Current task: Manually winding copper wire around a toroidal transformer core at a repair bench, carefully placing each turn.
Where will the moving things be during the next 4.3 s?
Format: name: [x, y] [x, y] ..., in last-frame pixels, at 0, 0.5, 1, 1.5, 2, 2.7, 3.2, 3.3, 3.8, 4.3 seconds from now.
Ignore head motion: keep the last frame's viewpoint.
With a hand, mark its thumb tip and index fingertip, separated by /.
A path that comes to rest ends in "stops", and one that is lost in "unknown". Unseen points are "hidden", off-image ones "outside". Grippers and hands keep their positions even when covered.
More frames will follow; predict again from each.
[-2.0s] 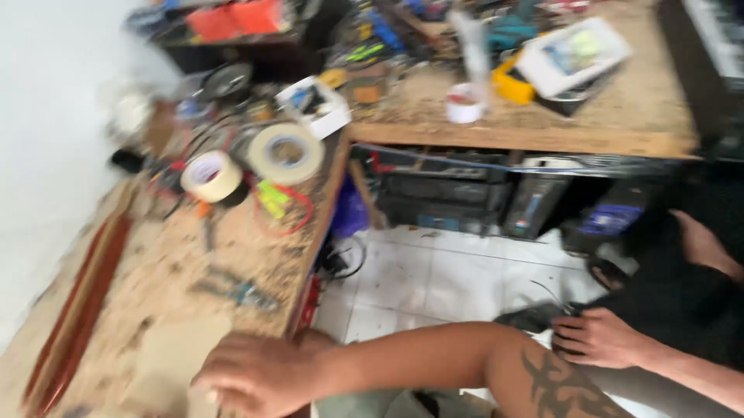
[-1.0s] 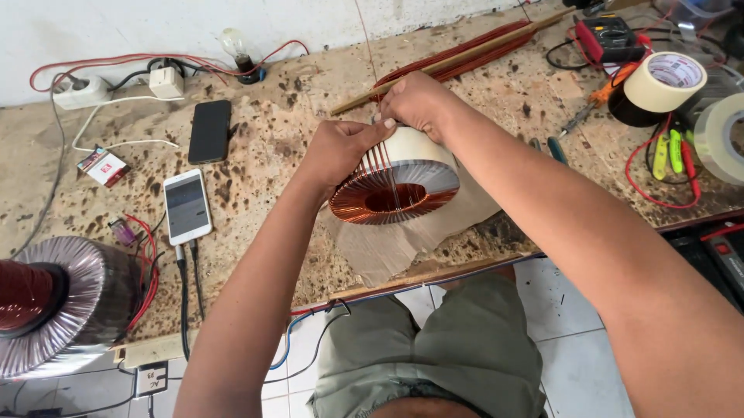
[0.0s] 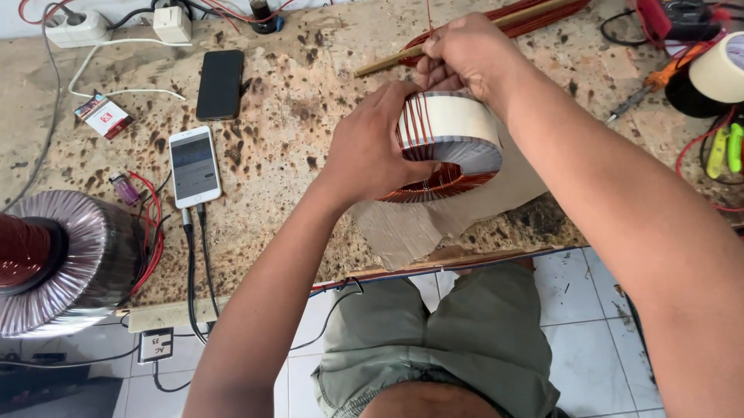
toroidal core with cream tape and copper windings: [439, 145] [444, 130] [436, 123] [437, 126] [442, 147] [437, 151] [439, 147] [439, 148] [435, 157] [436, 161]
left hand: [435, 166]/[418, 91] [432, 164]/[423, 96] [425, 156]/[420, 92] [430, 154]/[414, 72] [433, 163]/[419, 94] [436, 162]/[422, 92] [436, 159]/[420, 90] [438, 159]/[422, 90] [442, 162]/[422, 103] [440, 163]/[417, 98]
right hand: [424, 47]/[419, 52] [381, 6]/[383, 19] [369, 4]/[362, 9] outside [444, 10]/[429, 0] [516, 36]/[531, 8] outside outside [432, 82]/[435, 77] [452, 110]/[457, 121]

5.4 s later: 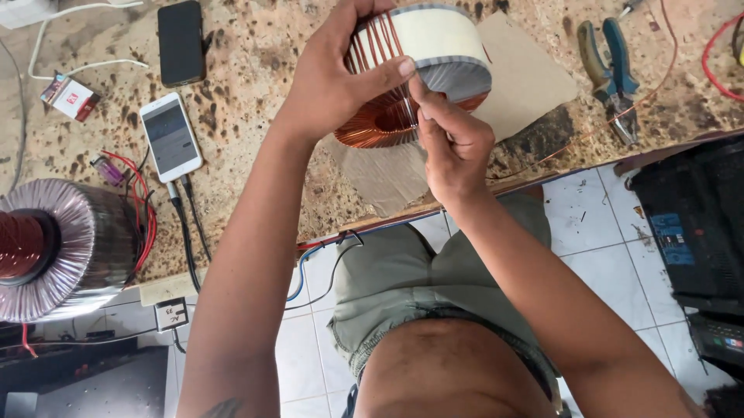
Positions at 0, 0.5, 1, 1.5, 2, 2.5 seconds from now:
toroidal core with cream tape and copper windings: [414, 74] [418, 91] [412, 77] [398, 73] [403, 72] [422, 75]
right hand: [423, 115]/[418, 84] [417, 107]/[399, 109] [407, 102]/[409, 128] [406, 99]/[397, 126] [407, 100]/[390, 134] [409, 101]/[404, 147]

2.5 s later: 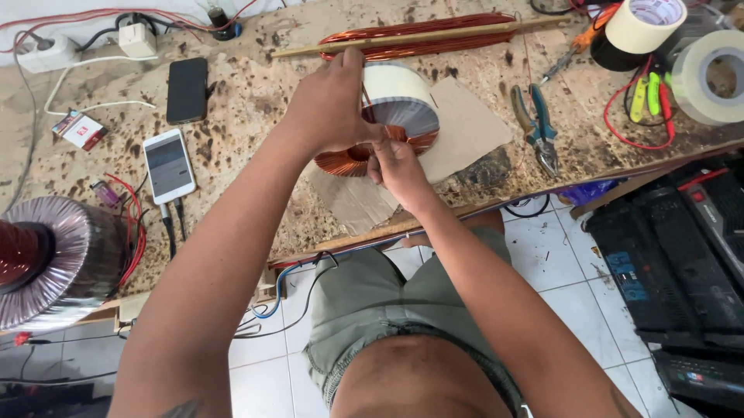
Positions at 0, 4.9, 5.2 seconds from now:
toroidal core with cream tape and copper windings: [386, 116] [471, 108] [422, 108]
left hand: [388, 139]/[358, 78] [441, 90]/[441, 111] [408, 135]/[388, 63]
right hand: [376, 136]/[374, 174] [646, 387]/[589, 352] [652, 1]/[632, 20]

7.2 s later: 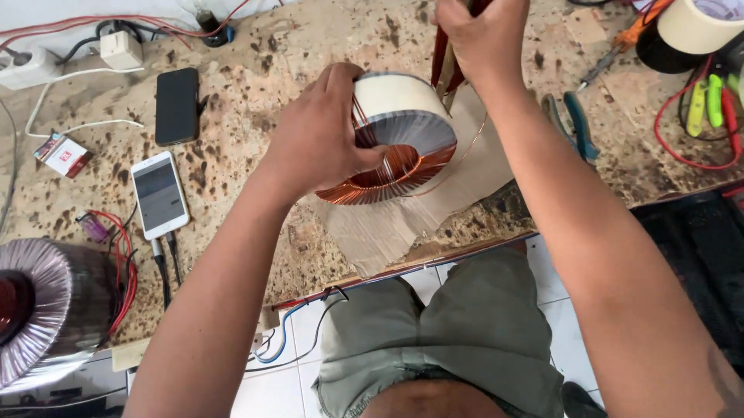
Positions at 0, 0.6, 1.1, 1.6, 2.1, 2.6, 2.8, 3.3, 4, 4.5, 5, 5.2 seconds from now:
toroidal core with cream tape and copper windings: [393, 137] [375, 132] [369, 129] [376, 128] [391, 138] [399, 140] [401, 139] [400, 144] [400, 143] stops
wooden shuttle wound with copper wire: hidden [717, 86] [546, 277] [478, 290] [392, 188] [356, 73] [356, 73] [356, 73] [356, 73] [416, 35] [416, 29] [397, 12]
left hand: [392, 153]/[357, 85] [382, 133]/[343, 79] [370, 115]/[333, 61] [382, 129]/[341, 78] [389, 159]/[360, 82] [392, 165]/[367, 87] [393, 166]/[369, 87] [390, 172]/[373, 88] [384, 171]/[366, 88] [379, 179]/[360, 96] [377, 174]/[365, 94] [380, 173]/[365, 93]

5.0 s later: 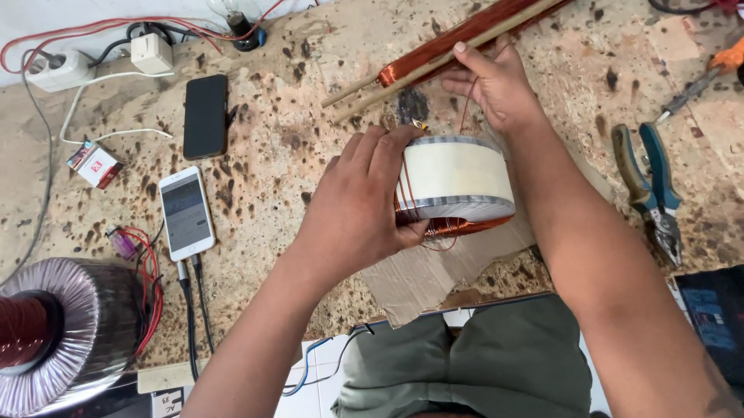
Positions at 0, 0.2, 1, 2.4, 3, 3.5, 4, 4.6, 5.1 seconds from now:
toroidal core with cream tape and copper windings: [451, 183] [450, 183] [441, 180] [430, 179] [421, 170] [412, 167] [425, 189] [415, 193] [432, 252]
wooden shuttle wound with copper wire: [471, 41] [426, 22] stops
left hand: [419, 219]/[412, 133] [422, 218]/[413, 132] [431, 218]/[391, 108] [419, 220]/[402, 136] [417, 207]/[400, 137] [401, 189]/[396, 132] [399, 131]/[386, 176] [413, 180]/[399, 163] [440, 330]/[437, 228]
right hand: [455, 47]/[468, 39] [457, 45]/[446, 64] unknown

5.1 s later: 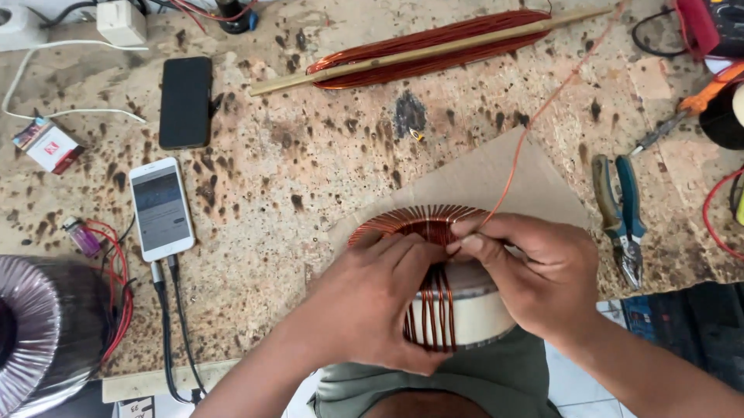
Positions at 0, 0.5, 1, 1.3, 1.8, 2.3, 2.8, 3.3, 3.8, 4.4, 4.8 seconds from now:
toroidal core with cream tape and copper windings: [439, 281] [435, 259] [441, 202] [447, 214] [446, 210] [453, 204] [458, 199] [459, 202] [475, 204] stops
left hand: [444, 356]/[445, 258] [459, 333]/[446, 238] [433, 256]/[429, 168] [437, 260]/[418, 160] [443, 251]/[419, 171] [446, 245]/[421, 171] [440, 238]/[422, 164] [434, 245]/[430, 163] [445, 238]/[454, 220] [444, 234]/[450, 221] [453, 241]/[435, 163]
right hand: [469, 239]/[464, 228] [472, 230]/[467, 218] [455, 150]/[449, 146] [458, 156]/[444, 153] [466, 229]/[445, 215] [522, 331]/[497, 326] [488, 340]/[463, 338] [462, 307]/[440, 302] [454, 286]/[433, 281] [451, 282]/[431, 278] [449, 287]/[438, 280]

